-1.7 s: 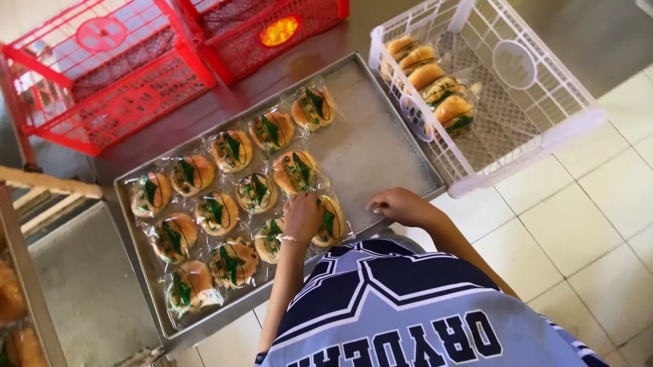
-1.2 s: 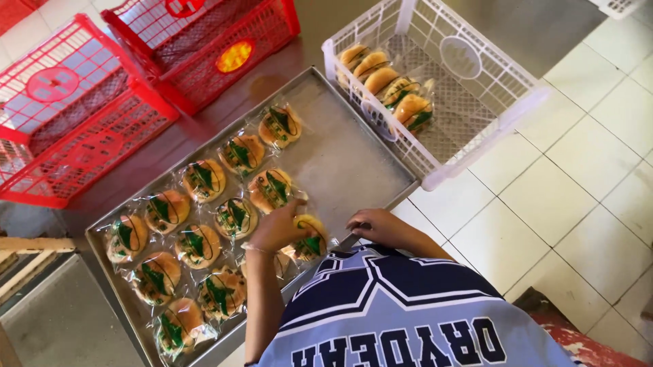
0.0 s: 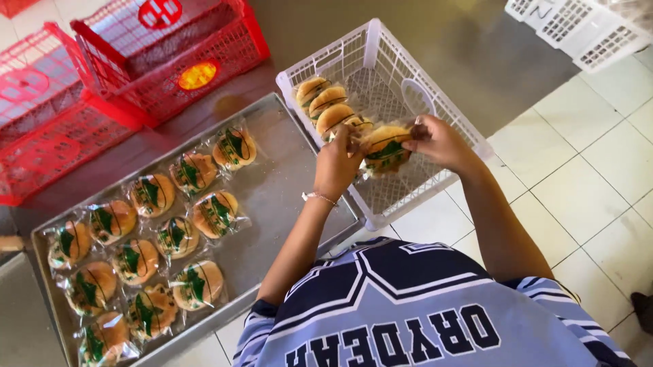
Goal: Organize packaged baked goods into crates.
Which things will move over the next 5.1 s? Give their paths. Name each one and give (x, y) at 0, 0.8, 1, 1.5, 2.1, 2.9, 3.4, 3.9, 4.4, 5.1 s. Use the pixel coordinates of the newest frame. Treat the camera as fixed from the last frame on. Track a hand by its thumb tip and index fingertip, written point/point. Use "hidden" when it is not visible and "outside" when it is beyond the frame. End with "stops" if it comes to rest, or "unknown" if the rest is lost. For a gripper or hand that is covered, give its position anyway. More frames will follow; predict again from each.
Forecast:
wrapped golden bun with green label: (385, 149) (375, 170) (375, 165) (356, 170) stops
wrapped golden bun with green label: (216, 214) (216, 214) (216, 214) (216, 214) (235, 214) (235, 231) (242, 229) (250, 224) (330, 201) (386, 181)
left hand: (366, 149)/(353, 139) (343, 168)/(348, 165) (344, 166)/(349, 160) (293, 165)/(281, 140) (228, 193)/(218, 191) (218, 211)/(221, 212) (220, 208)/(223, 212) (215, 204)/(220, 202) (301, 193)/(296, 185) (364, 181)/(356, 165)
right hand: (404, 146)/(411, 130) (399, 171)/(395, 148) (398, 169)/(392, 145) (409, 153)/(413, 122) (265, 231)/(269, 214) (258, 225)/(258, 214) (264, 222)/(264, 212) (281, 215)/(276, 200) (359, 188)/(353, 178) (411, 164)/(405, 158)

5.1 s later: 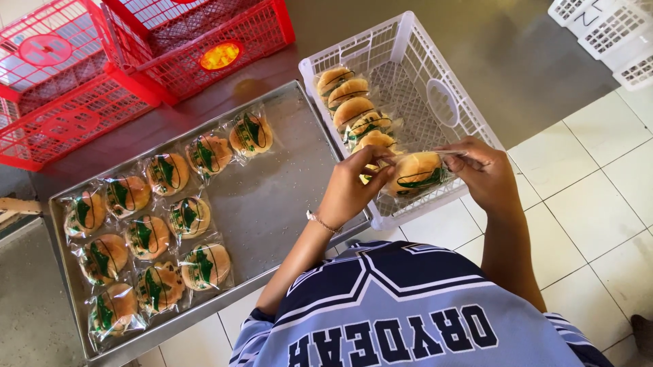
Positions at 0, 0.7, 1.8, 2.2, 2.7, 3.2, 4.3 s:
wrapped golden bun with green label: (416, 173) (413, 167) (391, 177) stops
wrapped pale bun with green label: (205, 267) (205, 267) (205, 267) (237, 258) (248, 240) (243, 218) (287, 215)
left hand: (397, 171)/(390, 154) (389, 164)/(391, 151) (245, 225)/(219, 211) (229, 252)/(202, 257) (242, 237)/(231, 237) (240, 230)/(241, 215) (273, 212)/(277, 174)
right hand: (445, 158)/(439, 151) (436, 154)/(431, 148) (371, 181)/(365, 156) (290, 228)/(279, 216) (275, 240)/(275, 228) (274, 217)/(279, 198) (298, 230)/(306, 195)

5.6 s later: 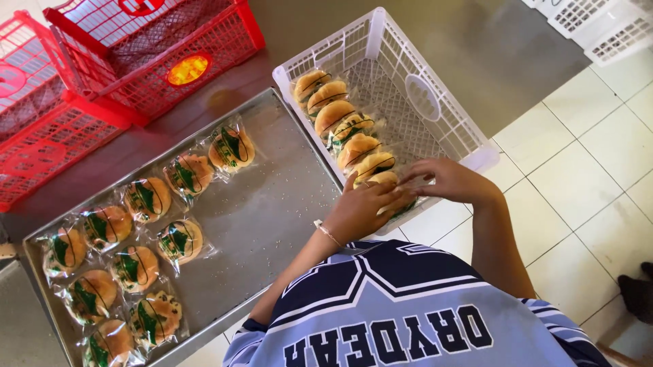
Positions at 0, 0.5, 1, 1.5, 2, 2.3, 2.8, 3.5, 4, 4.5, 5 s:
small wrapped bun with green label: (180, 241) (180, 241) (180, 241) (203, 238) (235, 245) (240, 247) (240, 249) (249, 245) (284, 219) (358, 69) (368, 40)
left hand: (393, 214)/(403, 195) (397, 211)/(405, 199) (238, 224)/(219, 212) (202, 234)/(185, 226) (212, 244)/(200, 244) (221, 249)/(215, 250) (221, 248)/(196, 243) (234, 245)/(231, 234) (269, 225)/(260, 211) (338, 81)/(310, 52) (347, 58)/(345, 31)
right hand: (410, 196)/(402, 184) (409, 198)/(404, 193) (367, 206)/(359, 201) (285, 250)/(280, 248) (271, 247)/(269, 229) (261, 247)/(262, 225) (263, 242)/(265, 223) (259, 231)/(265, 236) (298, 220)/(301, 211) (389, 55)/(381, 46) (389, 20)/(389, 22)

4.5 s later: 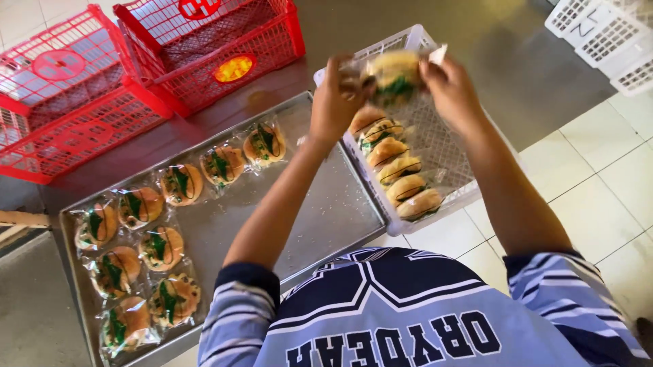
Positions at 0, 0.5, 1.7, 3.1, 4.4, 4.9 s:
small wrapped bun with green label: (393, 79) (400, 53) (403, 70) stops
left hand: (374, 88)/(351, 60) (377, 70)/(378, 45) (384, 82)/(385, 79) (388, 85)/(391, 71) (379, 114)/(386, 89) (220, 235)/(215, 219)
right hand: (423, 68)/(415, 59) (420, 38)/(420, 40) (388, 91)/(413, 60) (399, 87)/(417, 64) (413, 99)/(426, 83) (336, 135)/(338, 115)

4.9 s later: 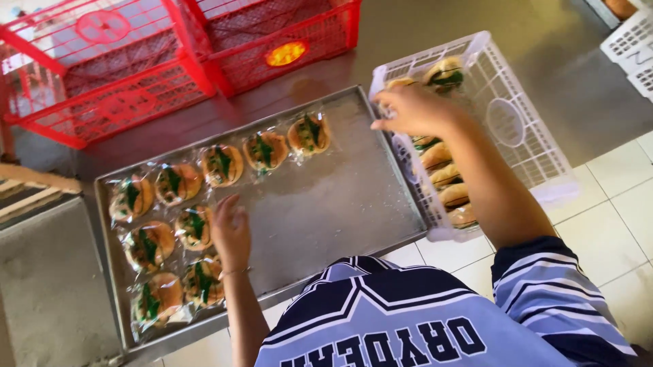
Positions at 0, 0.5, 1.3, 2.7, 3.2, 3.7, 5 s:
wrapped chocolate chip bun: (205, 281) (205, 281) (203, 275) (363, 134) (454, 59) (499, 50) (465, 66)
left hand: (242, 212)/(239, 196) (222, 234)/(193, 223) (213, 274)/(190, 267) (345, 137)/(332, 111) (426, 76)/(402, 54) (453, 83)/(453, 71) (443, 102)/(426, 66)
right hand: (374, 125)/(377, 105) (277, 239)/(275, 223) (232, 267)/(230, 260) (376, 125)/(378, 112) (494, 78)/(480, 72) (501, 63)/(522, 43) (463, 84)/(482, 59)

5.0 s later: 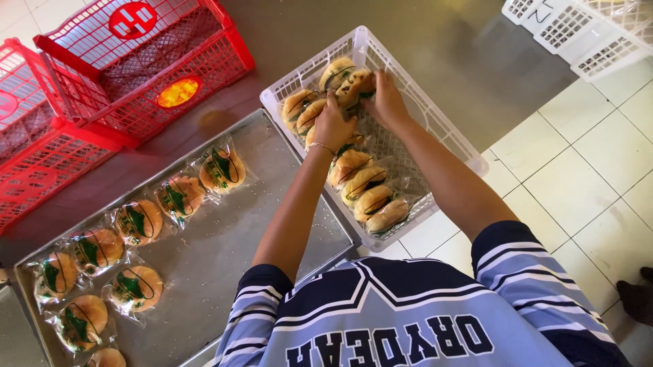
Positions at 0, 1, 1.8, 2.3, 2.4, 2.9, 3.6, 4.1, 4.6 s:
wrapped browned bun with green label: (104, 360) (104, 360) outside (135, 350) (136, 350) (139, 352) (133, 341) (228, 209) (389, 165)
left hand: (352, 121)/(327, 90) (350, 123)/(344, 100) outside (124, 354)/(103, 366) (107, 366)/outside (117, 366)/outside (110, 352)/(95, 348) (211, 225)/(209, 214) (366, 180)/(362, 148)
right hand: (365, 100)/(374, 74) (367, 112)/(371, 96) (326, 170)/(323, 146) (195, 316)/(186, 308) (193, 325)/(188, 316) (158, 361)/(150, 345) (163, 330)/(162, 324) (257, 217)/(254, 202) (408, 136)/(406, 127)

